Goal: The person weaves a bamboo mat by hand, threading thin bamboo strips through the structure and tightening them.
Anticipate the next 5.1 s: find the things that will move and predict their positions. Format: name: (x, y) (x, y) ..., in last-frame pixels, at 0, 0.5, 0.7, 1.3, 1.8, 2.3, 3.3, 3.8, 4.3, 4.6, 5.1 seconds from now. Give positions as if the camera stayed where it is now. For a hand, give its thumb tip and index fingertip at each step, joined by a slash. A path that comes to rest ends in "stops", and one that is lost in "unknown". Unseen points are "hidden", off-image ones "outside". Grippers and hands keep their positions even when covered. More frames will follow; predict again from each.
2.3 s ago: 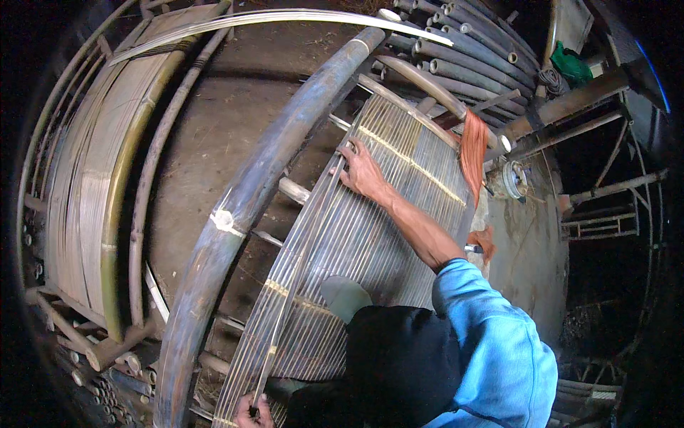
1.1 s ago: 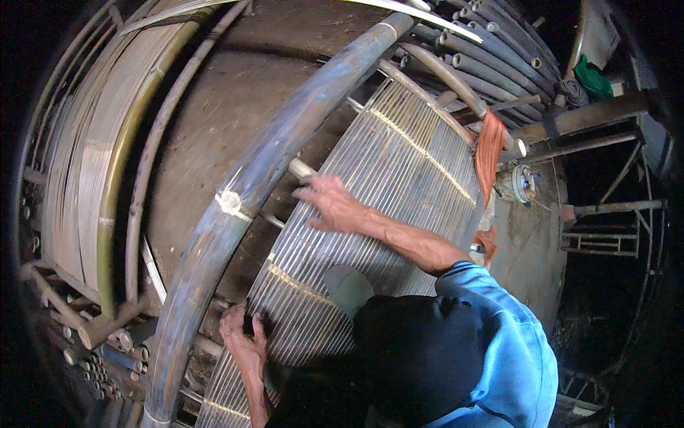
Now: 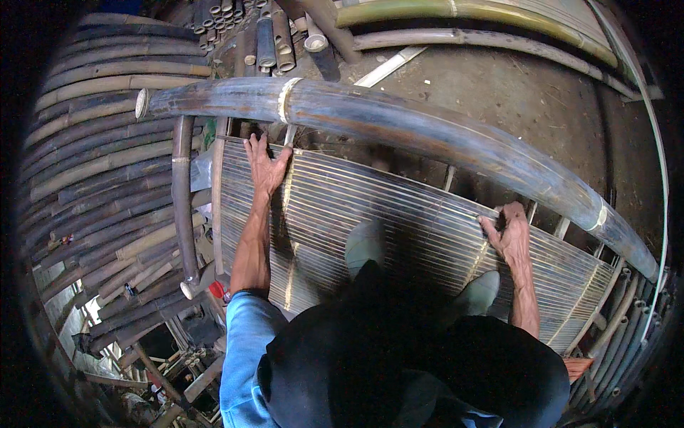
thin reddish binding cord: hidden hidden hidden hidden hidden hidden hidden (433, 210) (285, 179) (374, 169) (435, 181)
left hand: (289, 148)/(264, 133) (288, 150)/(267, 136) (289, 149)/(267, 137) (300, 143)/(291, 137) (265, 124)/(266, 130) (279, 141)/(280, 143) (294, 130)/(285, 129) (431, 206)/(426, 202) (243, 182)/(249, 183) (243, 163)/(253, 151) (427, 173)/(422, 159)
right hand: (486, 219)/(501, 213) (498, 228)/(516, 230) (499, 228)/(516, 230) (515, 212)/(521, 212) (508, 219)/(515, 221) (497, 217)/(512, 226) (483, 206)/(488, 210) (483, 202)/(486, 209) (479, 192)/(485, 202) (467, 183)/(467, 175) (449, 175)/(446, 162)

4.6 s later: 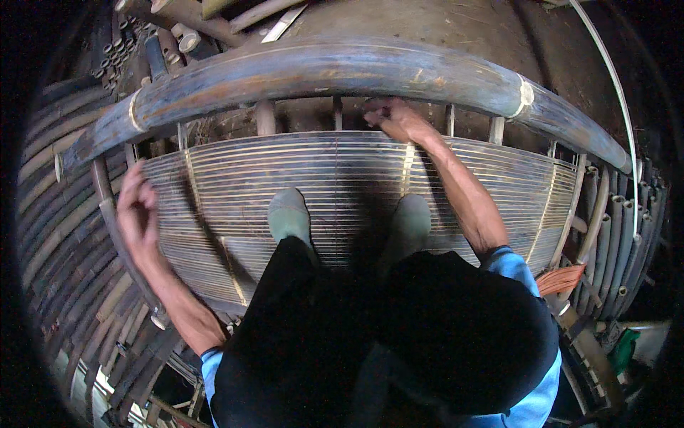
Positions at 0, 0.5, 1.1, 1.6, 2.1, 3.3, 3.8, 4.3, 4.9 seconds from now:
thin reddish binding cord: (256, 137) (335, 127) (338, 124) (308, 138) (277, 179) (301, 180) (304, 185) hidden hidden
left hand: (139, 182)/(145, 167) (324, 122)/(317, 110) (306, 119)/(312, 107) (239, 181)/(231, 190) (180, 281)/(179, 288) (238, 160)/(248, 187) (253, 182)/(260, 213) (217, 174)/(215, 182) (339, 162)/(335, 161)
right hand: (369, 118)/(370, 109) (347, 116)/(342, 104) (381, 136)/(376, 136) (385, 106)/(382, 104) (363, 131)/(368, 133) (359, 133)/(351, 127) (307, 190)/(321, 179) (432, 135)/(436, 127) (445, 156)/(462, 153)

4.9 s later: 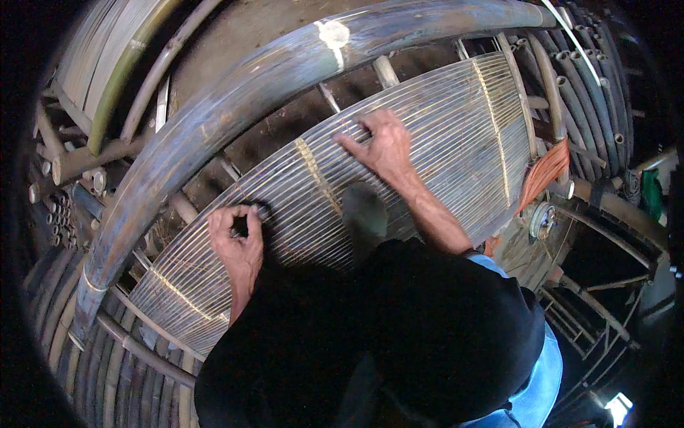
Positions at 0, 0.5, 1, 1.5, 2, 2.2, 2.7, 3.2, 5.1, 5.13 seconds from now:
thin reddish binding cord: hidden (349, 136) (351, 155) (248, 202) (298, 121) (296, 134) (307, 109) (331, 119) (223, 271) (223, 271)
left hand: (250, 210)/(246, 212) (321, 192)/(314, 182) (364, 167)/(358, 168) (188, 219)/(201, 234) (227, 180)/(231, 187) (214, 223)/(217, 226) (272, 136)/(260, 141) (317, 111)/(317, 110) (120, 395)/(122, 385) (121, 396)/(123, 386)
right hand: (345, 134)/(361, 119) (347, 130)/(359, 132) (336, 127)/(343, 131) (340, 197)/(324, 170) (373, 83)/(376, 75) (375, 82)/(373, 73) (352, 90)/(355, 85) (342, 102)/(342, 101) (323, 206)/(336, 196) (324, 204)/(336, 194)

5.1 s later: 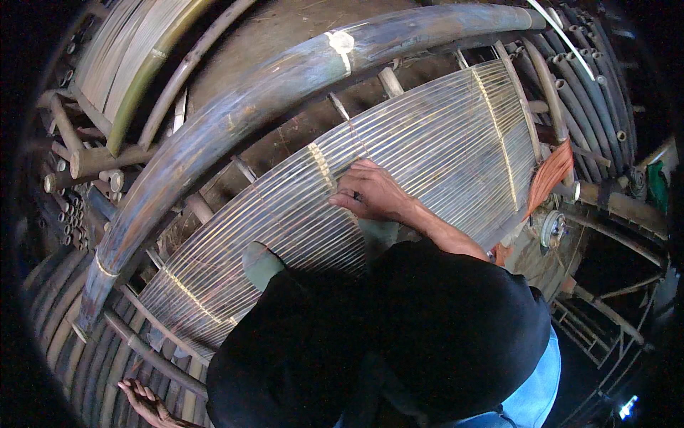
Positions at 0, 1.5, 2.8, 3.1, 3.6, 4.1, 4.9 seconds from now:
thin reddish binding cord: hidden hidden hidden (179, 290) (173, 295) (159, 301) (161, 267)
left hand: (120, 391)/(123, 381) (110, 265)/(103, 269) (158, 272)/(153, 274) (171, 284)/(160, 285) (173, 315)/(179, 312) (136, 392)/(131, 383) (152, 272)/(148, 258)
right hand: (335, 204)/(347, 196) (504, 212)/(516, 206) (156, 207)/(140, 158) (163, 205)/(147, 152) (167, 300)/(159, 290) (170, 248)/(177, 234) (157, 251)/(161, 255)

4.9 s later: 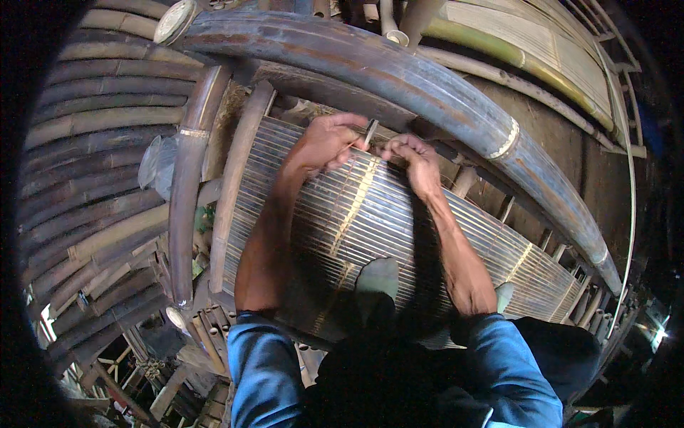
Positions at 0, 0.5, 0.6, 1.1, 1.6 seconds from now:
thin reddish binding cord: (366, 150) (326, 170) (302, 182) (324, 199) (346, 170)
left hand: (353, 138)/(357, 122) (266, 190)/(268, 188) (203, 220)/(205, 218) (198, 250)/(186, 243) (324, 171)/(318, 174)
right hand: (394, 142)/(383, 145) (394, 156)/(392, 152) (396, 158)/(395, 154) (396, 158)/(399, 167) (397, 160)/(403, 169)

